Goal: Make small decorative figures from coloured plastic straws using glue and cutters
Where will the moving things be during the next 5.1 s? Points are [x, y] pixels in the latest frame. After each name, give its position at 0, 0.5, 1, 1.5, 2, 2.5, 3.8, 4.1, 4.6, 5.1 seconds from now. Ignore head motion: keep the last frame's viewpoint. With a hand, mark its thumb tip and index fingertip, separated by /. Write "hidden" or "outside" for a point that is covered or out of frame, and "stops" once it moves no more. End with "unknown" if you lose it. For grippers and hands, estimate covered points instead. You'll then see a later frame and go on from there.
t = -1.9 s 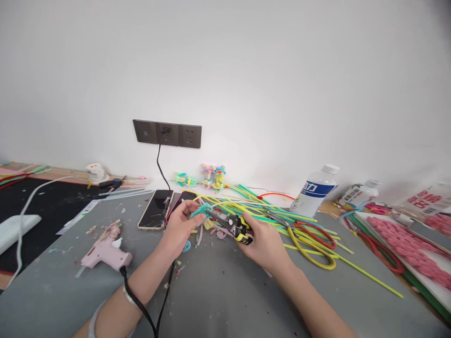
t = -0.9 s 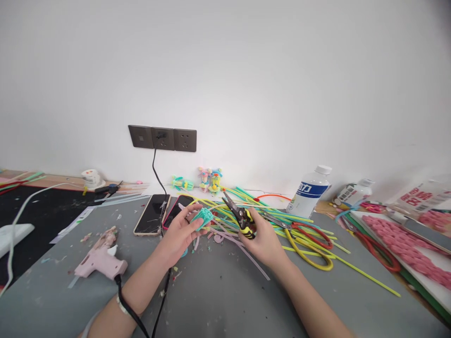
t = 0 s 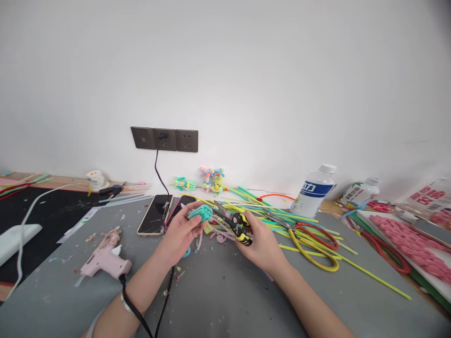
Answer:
yellow and black cutters: [240, 225] [241, 224] [242, 221] [242, 222] [235, 231] [239, 228] [358, 322] [319, 287] [304, 274] [303, 276]
teal bundle of short straws: [202, 213] [195, 216] [208, 226] [216, 251] [230, 260] stops
left hand: [203, 214]/[202, 205] [190, 205]/[193, 226] [214, 229]/[210, 228] [222, 271]/[217, 246] [211, 222]/[209, 226] [202, 213]/[198, 222] [212, 234]/[217, 238] [208, 232]/[209, 244] [210, 227]/[201, 246] [212, 232]/[214, 245]
right hand: [239, 237]/[238, 223] [239, 236]/[240, 221] [239, 232]/[241, 221] [240, 232]/[240, 219] [237, 236]/[236, 221] [241, 232]/[240, 216] [360, 330]/[336, 292] [325, 295]/[318, 271] [299, 273]/[306, 261] [292, 268]/[306, 257]

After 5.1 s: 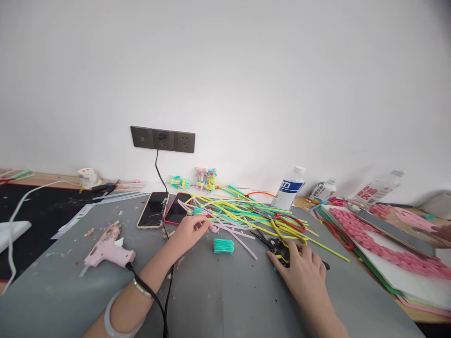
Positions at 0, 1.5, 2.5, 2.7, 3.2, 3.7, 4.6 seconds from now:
left hand: [210, 222]/[211, 233] [208, 213]/[211, 227] [198, 203]/[197, 203] [197, 203]/[195, 201] [198, 204]/[195, 198] [196, 203]/[192, 200] [203, 205]/[202, 205]
right hand: [274, 250]/[284, 241] [212, 214]/[211, 218] [243, 194]/[238, 197] [245, 193]/[241, 192] [237, 199]/[236, 191] [237, 195]/[236, 191] [227, 203]/[226, 213]

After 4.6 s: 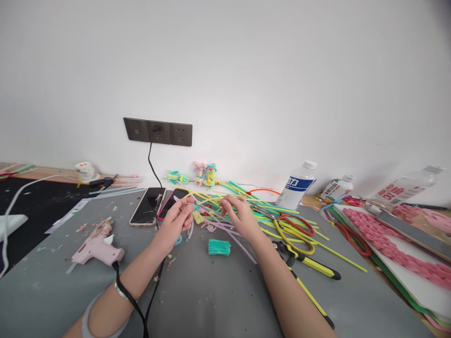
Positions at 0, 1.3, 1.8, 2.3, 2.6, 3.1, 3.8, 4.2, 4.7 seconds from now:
left hand: [195, 204]/[195, 203] [195, 205]/[195, 206] [200, 210]/[201, 212] [203, 212]/[198, 206] [197, 205]/[198, 209] [191, 200]/[193, 205] [188, 200]/[190, 204] [194, 203]/[193, 203] [199, 216]/[194, 200]
right hand: [223, 201]/[222, 212] [206, 218]/[205, 223] [291, 186]/[269, 199] [263, 185]/[254, 197] [225, 208]/[228, 212] [226, 214]/[227, 217] [231, 207]/[237, 213] [231, 200]/[235, 208] [226, 203]/[229, 211]

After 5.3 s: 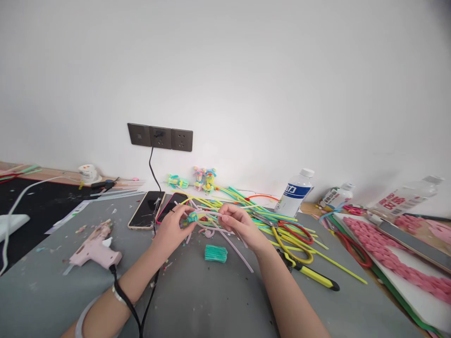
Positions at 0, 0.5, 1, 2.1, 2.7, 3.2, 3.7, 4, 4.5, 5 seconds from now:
pale pink straw: [215, 213] [241, 186] [249, 186] [220, 208] [214, 219] [214, 229] hidden hidden hidden hidden
light blue straw: hidden hidden hidden hidden hidden [219, 222] [235, 219] [237, 221] [192, 176] [227, 204]
left hand: [194, 221]/[195, 214] [191, 215]/[190, 207] [189, 218]/[186, 203] [204, 226]/[205, 235] [192, 214]/[196, 210] [195, 218]/[198, 218] [202, 224]/[204, 221] [200, 224]/[198, 229] [171, 196]/[168, 203] [209, 233]/[206, 239]
right hand: [221, 214]/[222, 221] [245, 193]/[249, 203] [250, 190]/[254, 205] [224, 202]/[225, 209] [224, 213]/[225, 215] [224, 220]/[222, 223] [208, 220]/[206, 224] [205, 224]/[203, 228] [235, 198]/[243, 188] [215, 206]/[214, 225]

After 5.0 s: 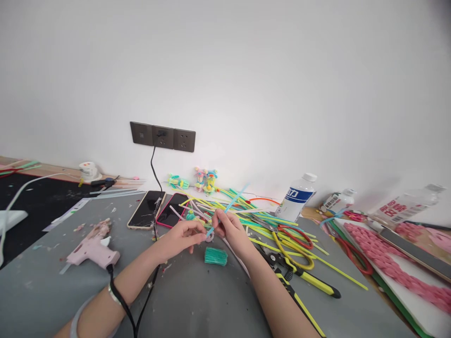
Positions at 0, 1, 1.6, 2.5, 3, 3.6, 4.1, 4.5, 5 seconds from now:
light blue straw: [229, 207] [240, 201] [252, 219] [231, 205] [242, 203] [259, 223] [238, 217] [232, 202] [221, 205]
left hand: [210, 236]/[206, 241] [207, 231]/[202, 240] [194, 210]/[189, 221] [214, 257]/[206, 262] [211, 237]/[203, 245] [192, 211]/[189, 220] [195, 213]/[190, 221] [207, 228]/[209, 233] [214, 254]/[206, 258]
right hand: [217, 208]/[215, 227] [220, 209]/[217, 203] [199, 227]/[197, 220] [212, 215]/[215, 233] [223, 208]/[223, 224] [205, 219]/[211, 234] [207, 217]/[206, 215] [225, 205]/[220, 227] [210, 214]/[209, 236]

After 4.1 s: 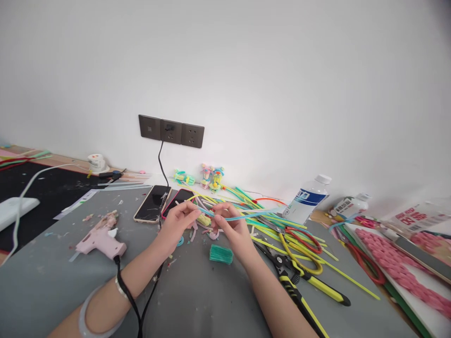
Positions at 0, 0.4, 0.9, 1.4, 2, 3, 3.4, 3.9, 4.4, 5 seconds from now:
light blue straw: [247, 216] [240, 201] [228, 202] [215, 204] [242, 195] [221, 214] [213, 216] [255, 197] [243, 210] [205, 218]
left hand: [203, 209]/[196, 217] [214, 225]/[215, 231] [220, 252]/[212, 255] [217, 245]/[207, 249] [210, 218]/[205, 227] [202, 210]/[196, 215] [206, 212]/[202, 220] [212, 227]/[204, 235] [204, 211]/[198, 221] [200, 212]/[196, 221]
right hand: [215, 215]/[213, 212] [233, 203]/[227, 225] [218, 211]/[215, 233] [215, 212]/[223, 236] [225, 206]/[223, 224] [230, 210]/[222, 214] [216, 217]/[211, 219] [216, 217]/[213, 217] [216, 220]/[216, 229] [207, 222]/[206, 229]

